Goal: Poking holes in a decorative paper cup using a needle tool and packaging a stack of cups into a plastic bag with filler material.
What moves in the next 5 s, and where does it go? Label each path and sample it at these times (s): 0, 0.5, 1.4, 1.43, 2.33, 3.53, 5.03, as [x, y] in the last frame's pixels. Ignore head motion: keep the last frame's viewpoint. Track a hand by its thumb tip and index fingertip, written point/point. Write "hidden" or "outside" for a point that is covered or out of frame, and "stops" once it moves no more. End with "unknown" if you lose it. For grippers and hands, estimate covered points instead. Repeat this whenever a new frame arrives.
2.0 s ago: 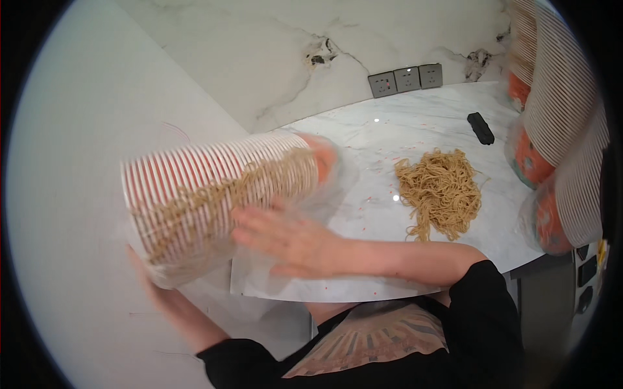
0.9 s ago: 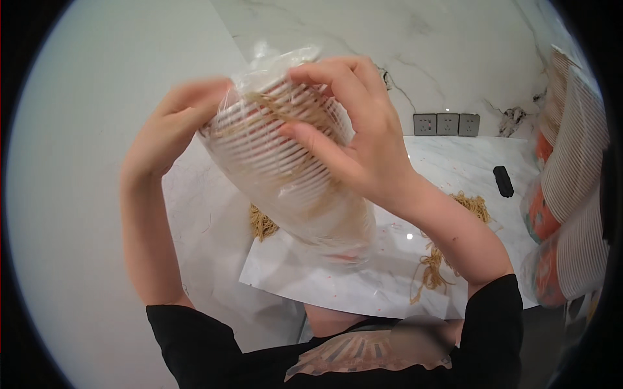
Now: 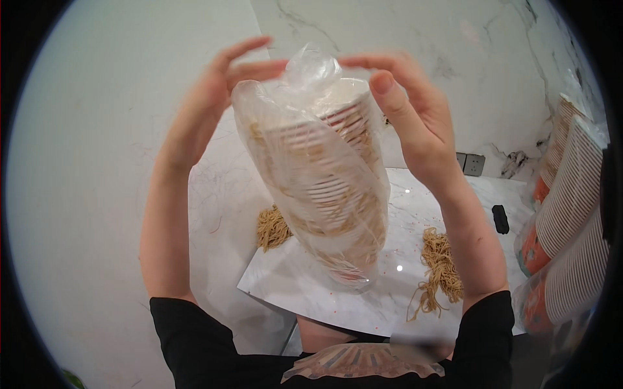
bagged cup stack with twine handles: [316, 175] [333, 189] [289, 188] [291, 184] [508, 104] [539, 149] [520, 150]
stack of orange paper cups without handles: [563, 199] [563, 199] [563, 199] [563, 199] [563, 199] [563, 199] [440, 225]
clear plastic sleeve bag: [563, 199] [563, 199] [563, 199] [563, 199] [563, 199] [563, 199] [441, 225]
left hand: [222, 70]/[273, 58] [296, 172]/[296, 135] [342, 283]/[332, 256] [345, 281]/[335, 253] [507, 188]/[510, 166] [573, 144]/[573, 110] [375, 299]/[384, 279]
right hand: [361, 83]/[342, 77] [300, 132]/[305, 117] [352, 280]/[369, 223] [354, 278]/[372, 221] [505, 172]/[535, 161] [498, 161]/[524, 181] [524, 223]/[492, 208]

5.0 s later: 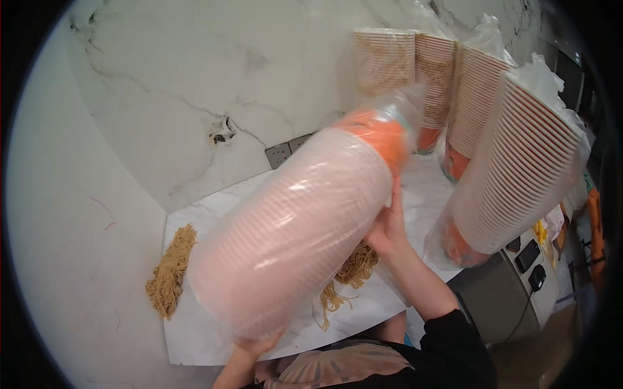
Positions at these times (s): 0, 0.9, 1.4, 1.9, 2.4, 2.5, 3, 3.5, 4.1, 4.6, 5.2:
stack of orange paper cups without handles: [302, 224] [226, 237] stops
clear plastic sleeve bag: [302, 224] [240, 243] [259, 252] [259, 258] [257, 254] [257, 252] [261, 252] [265, 257] [256, 260] [257, 268] [252, 284]
left hand: [282, 319]/[273, 301] [297, 286]/[285, 277] [292, 331]/[292, 327] [271, 323]/[272, 314] [283, 325]/[274, 316] [284, 328]/[274, 317] [291, 354]/[287, 329] [257, 350]/[252, 336] [288, 341]/[287, 334] [281, 369]/[283, 351] [216, 386]/[218, 378]
right hand: [401, 177]/[356, 177] [251, 212]/[249, 197] [304, 318]/[287, 315] [315, 348]/[306, 342] [293, 339]/[294, 324] [294, 342]/[296, 332] [295, 352]/[299, 348] [336, 317]/[337, 321] [293, 324]/[295, 346] [284, 312]/[279, 316] [316, 285]/[312, 291]

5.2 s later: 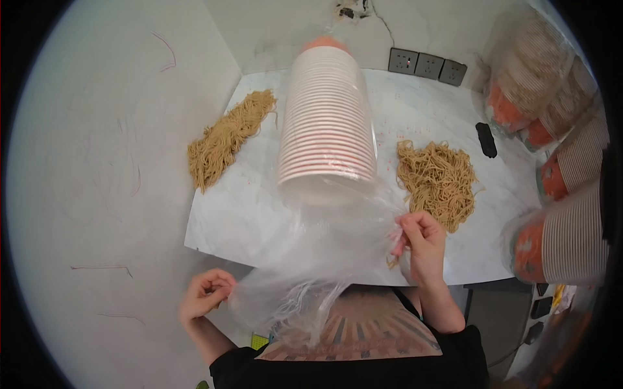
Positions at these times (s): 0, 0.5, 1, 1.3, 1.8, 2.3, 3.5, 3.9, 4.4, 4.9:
stack of orange paper cups without handles: [327, 117] [331, 115] [324, 118] [315, 122] [322, 110] [321, 114] [315, 111] [321, 116] [325, 59] [304, 47]
clear plastic sleeve bag: [325, 185] [324, 164] [317, 151] [310, 150] [317, 143] [320, 113] [323, 99] [331, 101] [338, 36] [304, 19]
left hand: [230, 291]/[237, 282] [270, 151]/[291, 154] [295, 69]/[311, 74] [284, 61]/[298, 67] [255, 172]/[271, 171] [287, 97]/[310, 108] [279, 174]/[298, 159] [263, 166]/[285, 152] [292, 177]/[314, 159] [319, 156]/[279, 113]
right hand: [408, 218]/[399, 221] [371, 140]/[378, 145] [348, 70]/[337, 87] [351, 57]/[336, 74] [368, 143]/[369, 156] [356, 89]/[335, 107] [360, 54]/[347, 67] [357, 54]/[337, 61] outside outside

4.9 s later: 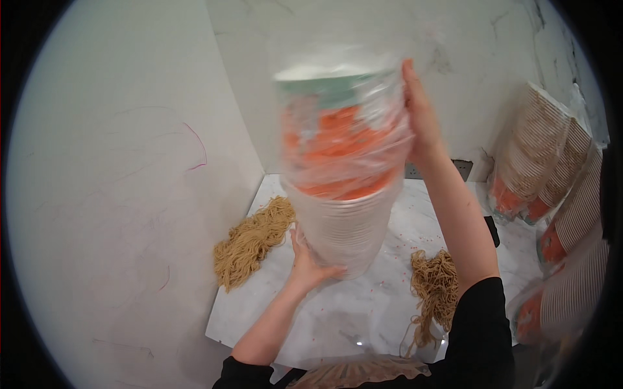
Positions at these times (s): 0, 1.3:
stack of orange paper cups without handles: [343, 180] [353, 190]
clear plastic sleeve bag: [343, 146] [197, 132]
left hand: [342, 267]/[305, 222] [240, 184]/[224, 177]
right hand: [410, 59]/[375, 63] [330, 248]/[408, 183]

